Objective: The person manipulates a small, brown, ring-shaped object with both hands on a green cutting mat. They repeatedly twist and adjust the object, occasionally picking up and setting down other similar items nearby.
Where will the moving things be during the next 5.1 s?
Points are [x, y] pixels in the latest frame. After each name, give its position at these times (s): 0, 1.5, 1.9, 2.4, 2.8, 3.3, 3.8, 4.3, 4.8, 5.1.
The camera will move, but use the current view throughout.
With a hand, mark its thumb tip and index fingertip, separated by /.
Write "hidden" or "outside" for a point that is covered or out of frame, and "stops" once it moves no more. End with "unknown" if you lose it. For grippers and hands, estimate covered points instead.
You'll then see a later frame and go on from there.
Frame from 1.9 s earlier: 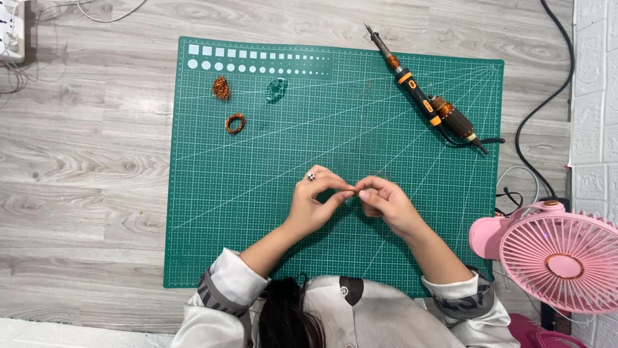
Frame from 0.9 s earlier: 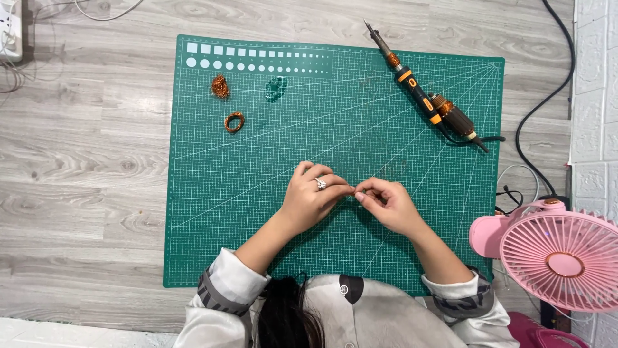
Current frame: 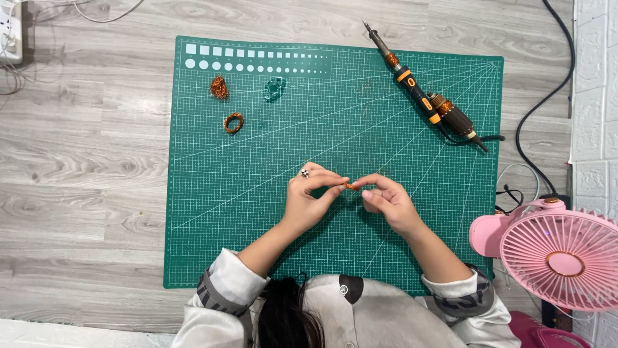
right hand: [366, 192]/[355, 184] [358, 191]/[352, 188] [356, 190]/[352, 184] [359, 189]/[356, 182] [356, 190]/[353, 183] [356, 190]/[355, 187] [355, 189]/[351, 184] [358, 188]/[349, 179] [357, 188]/[353, 184] [353, 191]/[351, 185]

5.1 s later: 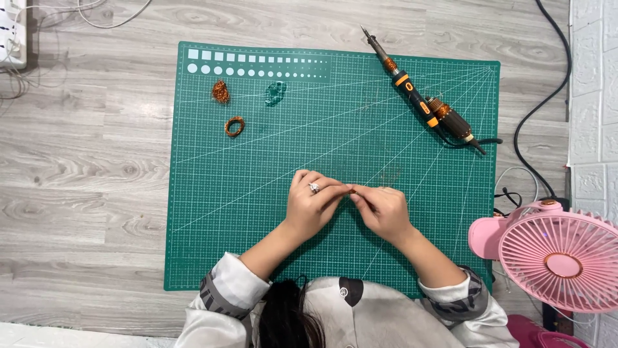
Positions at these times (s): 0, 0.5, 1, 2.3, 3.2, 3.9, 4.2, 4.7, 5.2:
right hand: [352, 192]/[350, 187] [357, 193]/[348, 192] [354, 197]/[354, 198] [358, 191]/[353, 188] [358, 189]/[352, 191] [354, 190]/[352, 188] [354, 189]/[352, 187] [352, 192]/[347, 189] [354, 187]/[351, 183]

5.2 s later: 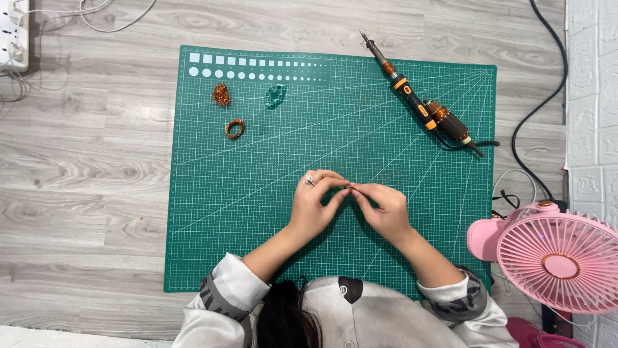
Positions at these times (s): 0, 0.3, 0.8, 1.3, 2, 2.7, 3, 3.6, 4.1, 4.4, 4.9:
small brown copper wire ring: [349, 187] [348, 189] [346, 189] [348, 186] [348, 190] [345, 196] [332, 189] [254, 147] [235, 140] [217, 133] [201, 129]
left hand: [348, 189]/[348, 183] [348, 185]/[350, 186] [346, 185]/[346, 185] [346, 185]/[345, 185] [349, 192]/[344, 193] [340, 192]/[339, 199] [329, 185]/[331, 193] [246, 146]/[257, 152] [225, 140]/[237, 146] [205, 133]/[215, 138] [195, 129]/[204, 130]
right hand: [353, 189]/[350, 186] [353, 189]/[348, 187] [351, 189]/[348, 184] [353, 187]/[349, 182] [351, 190]/[346, 191] [357, 191]/[354, 186] [363, 182]/[359, 176] [379, 167]/[383, 156] [376, 169]/[387, 162] [376, 161]/[390, 170] [402, 162]/[412, 181]

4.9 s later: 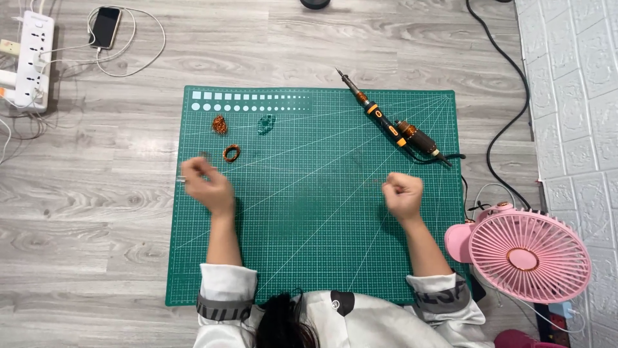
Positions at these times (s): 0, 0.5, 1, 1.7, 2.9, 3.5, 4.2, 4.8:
small brown copper wire ring: [204, 159] [155, 167] [220, 156] [333, 194] [342, 201] [340, 198] [341, 199] [340, 192]
left hand: [199, 159]/[206, 160] [147, 171]/[155, 170] [213, 156]/[223, 161] [334, 192]/[330, 194] [340, 202]/[339, 210] [338, 201]/[340, 208] [341, 201]/[341, 214] [333, 190]/[342, 199]
right hand: [387, 183]/[398, 199] [415, 165]/[422, 180] [441, 150]/[442, 150] [334, 203]/[334, 202] [345, 195]/[340, 203] [342, 198]/[338, 191] [343, 201]/[341, 200] [345, 194]/[343, 192]

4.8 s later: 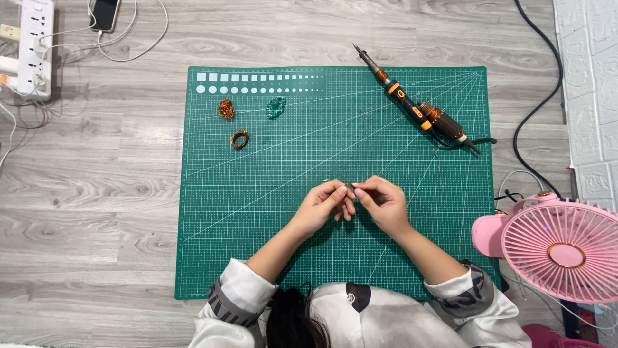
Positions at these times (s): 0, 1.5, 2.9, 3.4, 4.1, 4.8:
left hand: [342, 186]/[352, 196] [345, 193]/[353, 206] [357, 202]/[354, 215] [357, 203]/[356, 210] [350, 197]/[349, 195] [347, 193]/[346, 189]

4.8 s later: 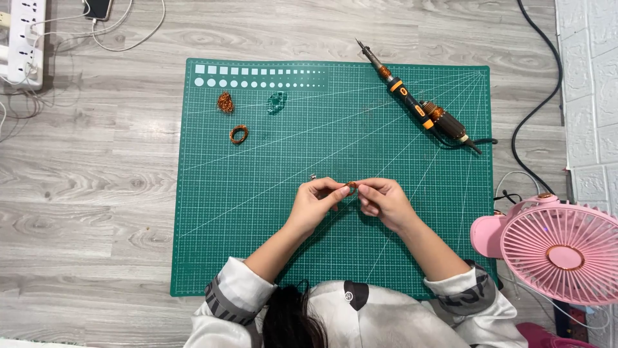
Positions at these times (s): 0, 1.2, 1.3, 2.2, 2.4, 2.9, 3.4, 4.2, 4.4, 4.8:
right hand: [362, 187]/[354, 183] [352, 198]/[350, 195] [352, 198]/[350, 195] [352, 194]/[351, 188] [351, 197]/[351, 192] [348, 197]/[351, 189] [355, 191]/[357, 184] [354, 189]/[351, 188] [350, 188]/[350, 181] [358, 185]/[350, 178]

